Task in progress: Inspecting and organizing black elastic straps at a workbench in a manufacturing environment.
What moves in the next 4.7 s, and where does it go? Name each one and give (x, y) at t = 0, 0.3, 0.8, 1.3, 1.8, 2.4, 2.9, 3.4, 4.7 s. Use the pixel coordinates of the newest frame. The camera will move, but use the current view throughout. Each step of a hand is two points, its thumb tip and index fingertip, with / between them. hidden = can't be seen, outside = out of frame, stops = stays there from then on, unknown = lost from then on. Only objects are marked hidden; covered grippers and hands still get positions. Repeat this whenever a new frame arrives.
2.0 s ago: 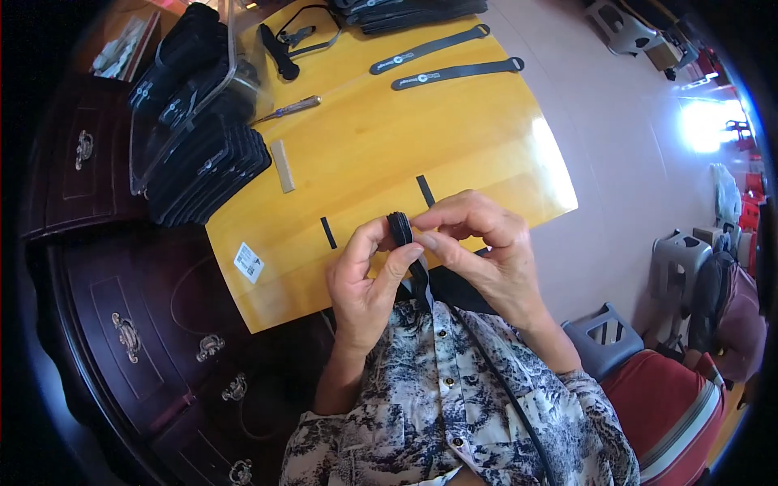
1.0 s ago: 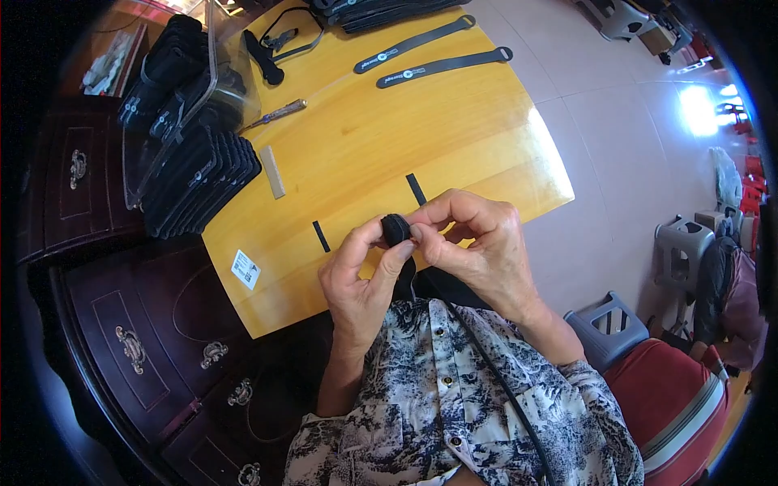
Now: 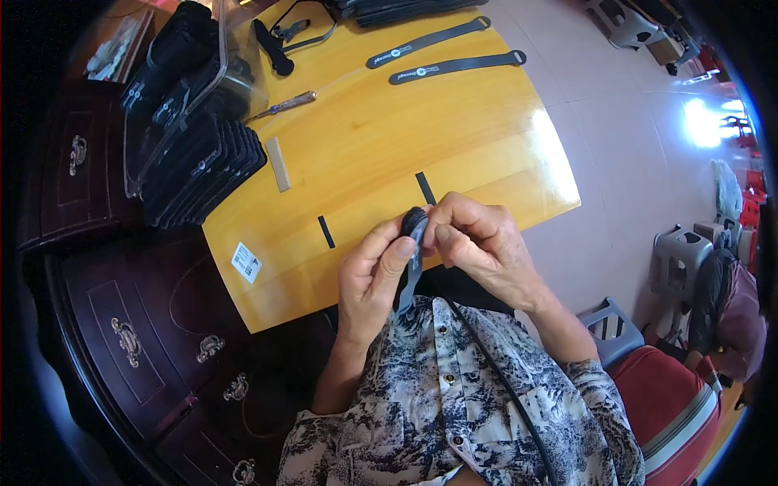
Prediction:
bundle of black straps: (410, 267) (397, 277) (404, 268) (403, 276) (373, 273) (367, 273) (344, 269) (312, 284) (314, 263)
left hand: (411, 241)/(418, 217) (375, 232)/(412, 221) (397, 233)/(391, 215) (402, 245)/(398, 226) (415, 258)/(400, 231) (415, 270)/(410, 246) (381, 289)/(379, 266) (359, 308)/(353, 292) (372, 274)/(364, 271)
right hand: (440, 235)/(437, 243) (441, 221)/(430, 215) (428, 227)/(414, 208) (427, 236)/(414, 215) (431, 245)/(420, 225) (440, 253)/(428, 250) (403, 282)/(398, 274) (373, 310)/(374, 300) (382, 274)/(381, 271)

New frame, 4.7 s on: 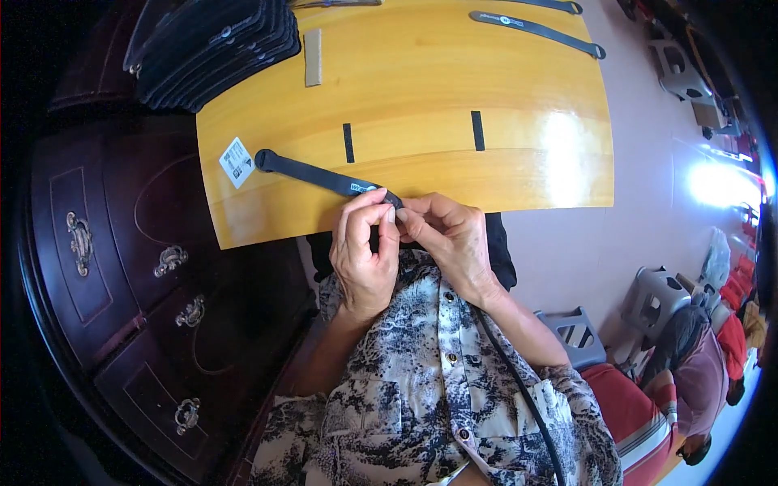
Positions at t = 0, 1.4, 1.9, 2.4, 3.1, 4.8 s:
bundle of black straps: (328, 181) (319, 177) (294, 177) (263, 232) (489, 235) (594, 225)
black strap with white logo: hidden hidden hidden (179, 191) (148, 98) (545, 76)
left hand: (392, 212)/(386, 206) (381, 208)/(378, 202) (335, 216)/(335, 211) (121, 192)/(131, 172) (73, 112)/(83, 101) (462, 66)/(476, 68)
right hand: (405, 215)/(402, 211) (393, 211)/(397, 221) (345, 220)/(362, 243) (348, 286)/(386, 287) (567, 326)/(552, 325) (636, 317)/(597, 330)

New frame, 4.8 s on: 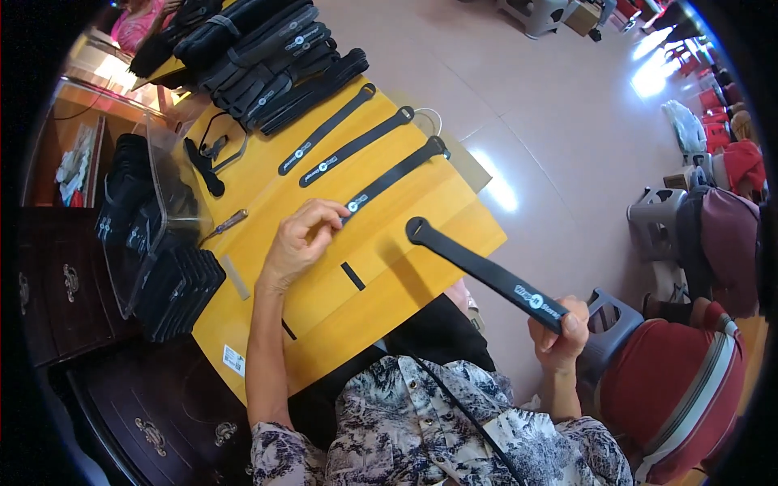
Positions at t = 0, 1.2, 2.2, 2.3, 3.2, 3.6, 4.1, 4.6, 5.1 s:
bundle of black straps: (486, 271) (413, 315) (367, 336) (355, 347) (345, 343) (346, 339) stops
black strap with white logo: (391, 177) (375, 150) (368, 162) stops
left hand: (330, 226)/(336, 224) (381, 159)/(386, 142) (407, 349)/(411, 298) (411, 372)/(408, 329) (353, 347)/(342, 318) (356, 338)/(343, 313) (359, 330)/(353, 314) (361, 333)/(351, 315) (342, 320)/(353, 316)
right hand: (571, 314)/(552, 342) (493, 349)/(484, 366) (431, 348)/(445, 371) (418, 351)/(428, 372) (362, 339)/(353, 326) (363, 332)/(357, 320) (361, 319)/(361, 317) (364, 337)/(387, 333) (356, 326)/(373, 330)

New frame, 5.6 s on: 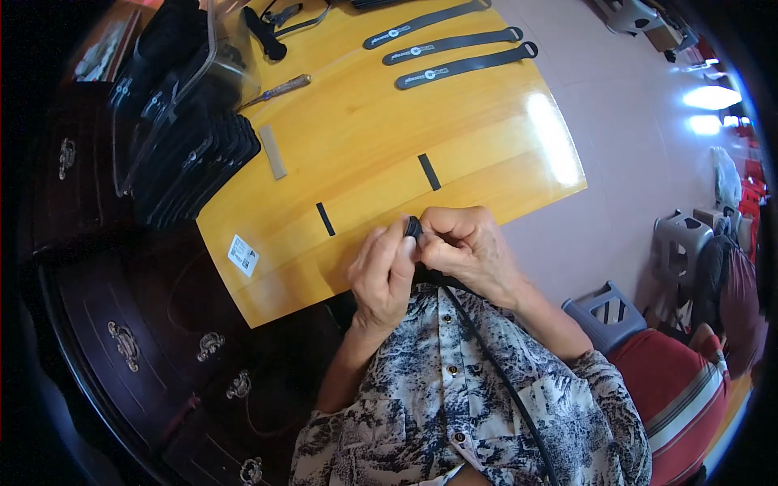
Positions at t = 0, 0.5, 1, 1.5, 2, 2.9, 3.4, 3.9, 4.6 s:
bundle of black straps: (408, 249) (407, 250) (404, 263) (401, 272) (408, 263) (369, 262) (319, 263) (234, 239) (313, 101)
black strap with white logo: hidden hidden hidden hidden hidden (387, 279) (368, 288) (632, 248) (513, 174)
left hand: (407, 236)/(403, 219) (398, 234)/(409, 224) (415, 255)/(418, 246) (377, 228)/(409, 226) (394, 241)/(402, 221) (318, 235)/(363, 227) (220, 246)/(248, 229) (142, 259)/(151, 216) (378, 89)/(380, 50)
right hand: (422, 242)/(440, 253) (420, 224)/(426, 256) (425, 259)/(445, 259) (417, 280)/(431, 282) (411, 250)/(436, 259) (399, 295)/(424, 298) (407, 301)/(418, 311) (699, 244)/(690, 238) (620, 131)/(576, 109)

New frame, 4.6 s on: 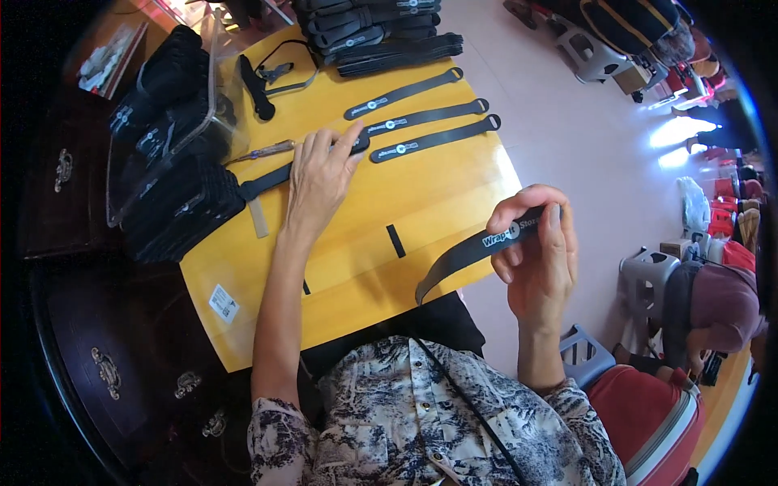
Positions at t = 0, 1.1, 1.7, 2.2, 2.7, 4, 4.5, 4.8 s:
black strap with white logo: (464, 252) (391, 276) (368, 263) (358, 249) (356, 248) (353, 245) (358, 243) (366, 242)
left hand: (356, 161)/(360, 126) (323, 304)/(329, 298) (302, 286)/(301, 278) (294, 272)/(288, 266) (293, 272)/(287, 267) (292, 276)/(281, 260) unknown
right hand: (560, 208)/(522, 194) (458, 252)/(453, 243) (436, 234)/(438, 238) (421, 220)/(432, 225) (418, 221)/(430, 226) (418, 219)/(433, 214) (374, 280)/(355, 232) (378, 277)/(363, 223)

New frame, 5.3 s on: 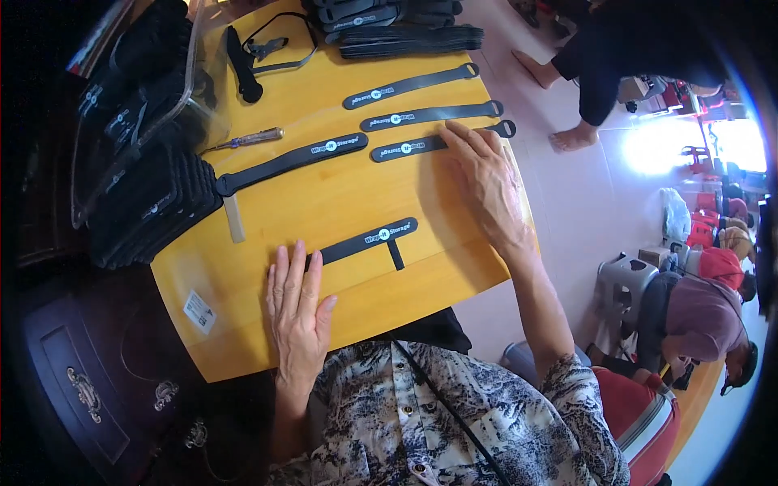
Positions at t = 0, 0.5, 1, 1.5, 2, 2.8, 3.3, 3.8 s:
black strap with white logo: (442, 141) (449, 203) (427, 268) (361, 282) (341, 269) (337, 262) (339, 262) (343, 260)
left hand: (335, 294)/(317, 254) (394, 306)/(395, 274) (360, 315)/(369, 303) (288, 317)/(288, 306) (279, 297)/(271, 288) (282, 287)/(272, 284) stops
right hand: (453, 163)/(445, 133) (470, 212)/(473, 201) (442, 256)/(441, 250) (435, 257)/(436, 257) (430, 247)/(437, 252) (427, 236)/(435, 240) stops

